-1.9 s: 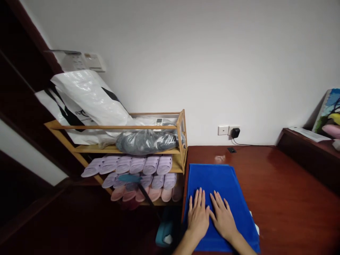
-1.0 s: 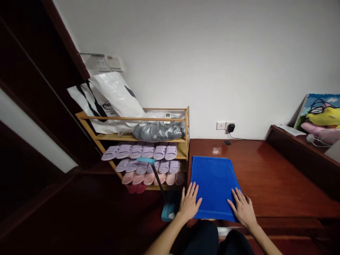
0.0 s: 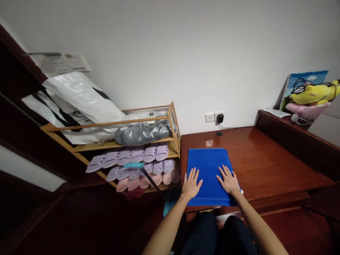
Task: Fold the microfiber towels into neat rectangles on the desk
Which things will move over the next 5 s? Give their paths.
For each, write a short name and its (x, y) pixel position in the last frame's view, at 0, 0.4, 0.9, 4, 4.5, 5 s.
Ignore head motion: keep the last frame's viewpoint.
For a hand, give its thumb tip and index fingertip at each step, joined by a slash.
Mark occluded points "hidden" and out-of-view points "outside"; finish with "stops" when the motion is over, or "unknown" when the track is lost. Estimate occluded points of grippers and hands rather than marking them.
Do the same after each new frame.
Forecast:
blue microfiber towel: (210, 175) (212, 190) (211, 190) hidden hidden hidden
left hand: (202, 180)/(199, 169) (199, 197)/(198, 183) (198, 200)/(197, 185) (196, 203)/(198, 190) stops

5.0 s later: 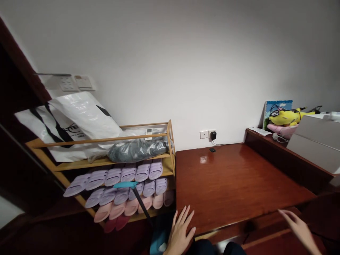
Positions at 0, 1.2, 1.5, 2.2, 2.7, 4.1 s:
right hand: (271, 206)/(269, 209) (230, 203)/(235, 194) unknown

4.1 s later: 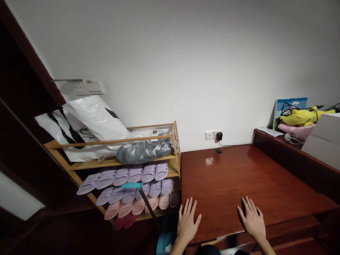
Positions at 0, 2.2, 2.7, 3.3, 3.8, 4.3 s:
blue microfiber towel: hidden hidden hidden (277, 168) (266, 172) (273, 188)
blue microfiber towel: hidden hidden hidden (279, 188) (276, 182) (271, 172)

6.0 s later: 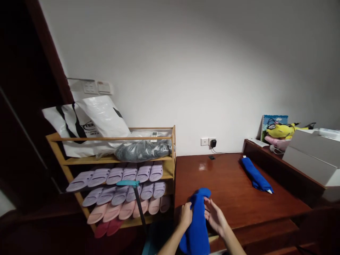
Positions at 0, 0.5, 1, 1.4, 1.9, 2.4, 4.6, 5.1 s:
blue microfiber towel: (198, 223) (199, 215) (221, 207) (209, 210) (208, 213) (200, 212) (216, 215) (219, 213)
left hand: (193, 205)/(194, 203) (198, 202)/(198, 205) (207, 189)/(207, 190) (185, 201)/(184, 194) (205, 211)/(202, 198) (205, 213)/(203, 200) (197, 215)/(198, 201) (195, 217)/(197, 203)
right hand: (208, 201)/(201, 201) (203, 200)/(200, 195) (225, 187)/(230, 179) (222, 203)/(223, 193) (221, 202)/(220, 197) (208, 199)/(211, 198) (253, 204)/(253, 202) (256, 202)/(256, 201)

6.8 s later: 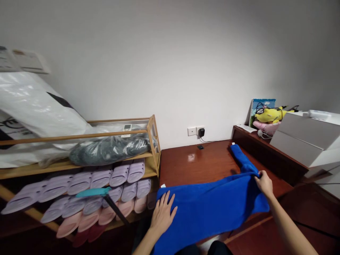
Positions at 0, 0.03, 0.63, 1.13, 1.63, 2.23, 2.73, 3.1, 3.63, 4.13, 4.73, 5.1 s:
blue microfiber towel: (211, 209) (211, 209) (210, 201) (214, 192) (217, 190) (218, 198) (216, 199) (215, 199) (211, 196) (211, 193) (213, 198) (214, 198)
left hand: (176, 206)/(175, 194) (175, 207)/(174, 194) (173, 204)/(172, 191) (179, 191)/(178, 181) (186, 191)/(186, 180) (187, 192)/(187, 180) (177, 209)/(177, 194) (175, 204)/(174, 191) (176, 191)/(175, 181) (180, 204)/(179, 191) (180, 209)/(179, 195) unknown
right hand: (255, 176)/(257, 174) (254, 176)/(258, 175) (229, 185)/(232, 178) (235, 172)/(239, 166) (245, 169)/(248, 169) (240, 180)/(244, 174) (236, 182)/(238, 176) (235, 175)/(236, 172) (235, 180)/(239, 174) (244, 193)/(247, 185) (247, 198)/(247, 189) (248, 196)/(248, 187)

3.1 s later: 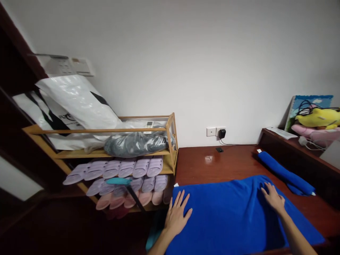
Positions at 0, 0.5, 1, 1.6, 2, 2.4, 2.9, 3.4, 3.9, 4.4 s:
blue microfiber towel: (236, 216) (232, 211) (232, 208) (234, 214) stops
left hand: (190, 209)/(190, 194) (192, 195)/(191, 183) (195, 211)/(195, 196) (194, 216)/(194, 200) unknown
right hand: (263, 190)/(265, 186) (263, 197)/(268, 190) (275, 217)/(280, 207) (281, 224)/(280, 211) (282, 223)/(282, 210) (279, 219)/(283, 210) (259, 217)/(263, 204) unknown

